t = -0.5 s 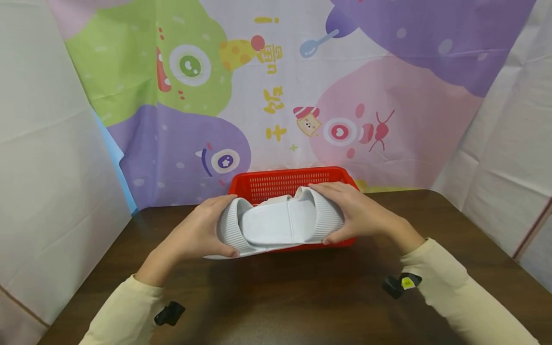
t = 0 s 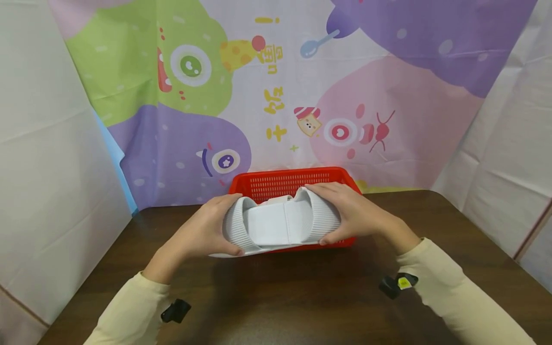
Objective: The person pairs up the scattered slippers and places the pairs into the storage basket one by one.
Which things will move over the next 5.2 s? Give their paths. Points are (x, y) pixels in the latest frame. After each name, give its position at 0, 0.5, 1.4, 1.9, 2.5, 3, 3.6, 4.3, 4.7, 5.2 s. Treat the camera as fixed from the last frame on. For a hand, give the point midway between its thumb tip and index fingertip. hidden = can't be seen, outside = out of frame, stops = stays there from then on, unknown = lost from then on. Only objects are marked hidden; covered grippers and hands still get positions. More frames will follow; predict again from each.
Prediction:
white ribbed slipper: (241, 231) (245, 231) (250, 230) (257, 228) (261, 224) (263, 223) (266, 219) (267, 208) (270, 208) (273, 213)
white ribbed slipper: (300, 219) (298, 220) (297, 218) (296, 217) (298, 214) (299, 214) (296, 212) (308, 206) (311, 205) (312, 208)
left hand: (244, 221) (247, 221) (254, 222) (260, 218) (264, 215) (266, 216) (270, 212) (260, 204) (239, 196) (233, 203)
right hand: (308, 213) (304, 212) (296, 212) (292, 211) (293, 210) (295, 211) (292, 208) (302, 203) (307, 203) (307, 206)

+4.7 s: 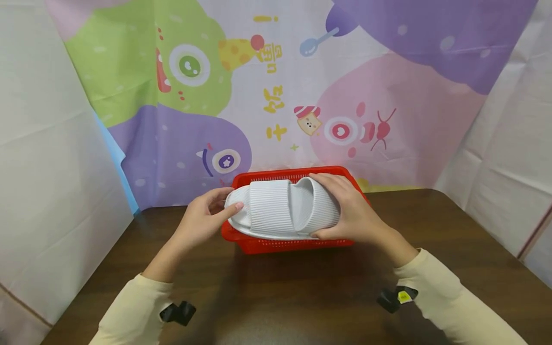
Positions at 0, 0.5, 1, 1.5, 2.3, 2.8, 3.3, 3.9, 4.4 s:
white ribbed slipper: (270, 208) (273, 213) (269, 213) (259, 204) (257, 183) (256, 177) (269, 176) (278, 180) (276, 178)
white ribbed slipper: (310, 205) (312, 208) (310, 208) (304, 195) (296, 171) (295, 165) (305, 168) (309, 177) (307, 177)
left hand: (239, 197) (232, 203) (231, 205) (219, 198) (219, 185) (220, 180) (234, 177) (245, 177) (244, 173)
right hand: (306, 203) (306, 205) (307, 205) (336, 186) (359, 199) (359, 205) stops

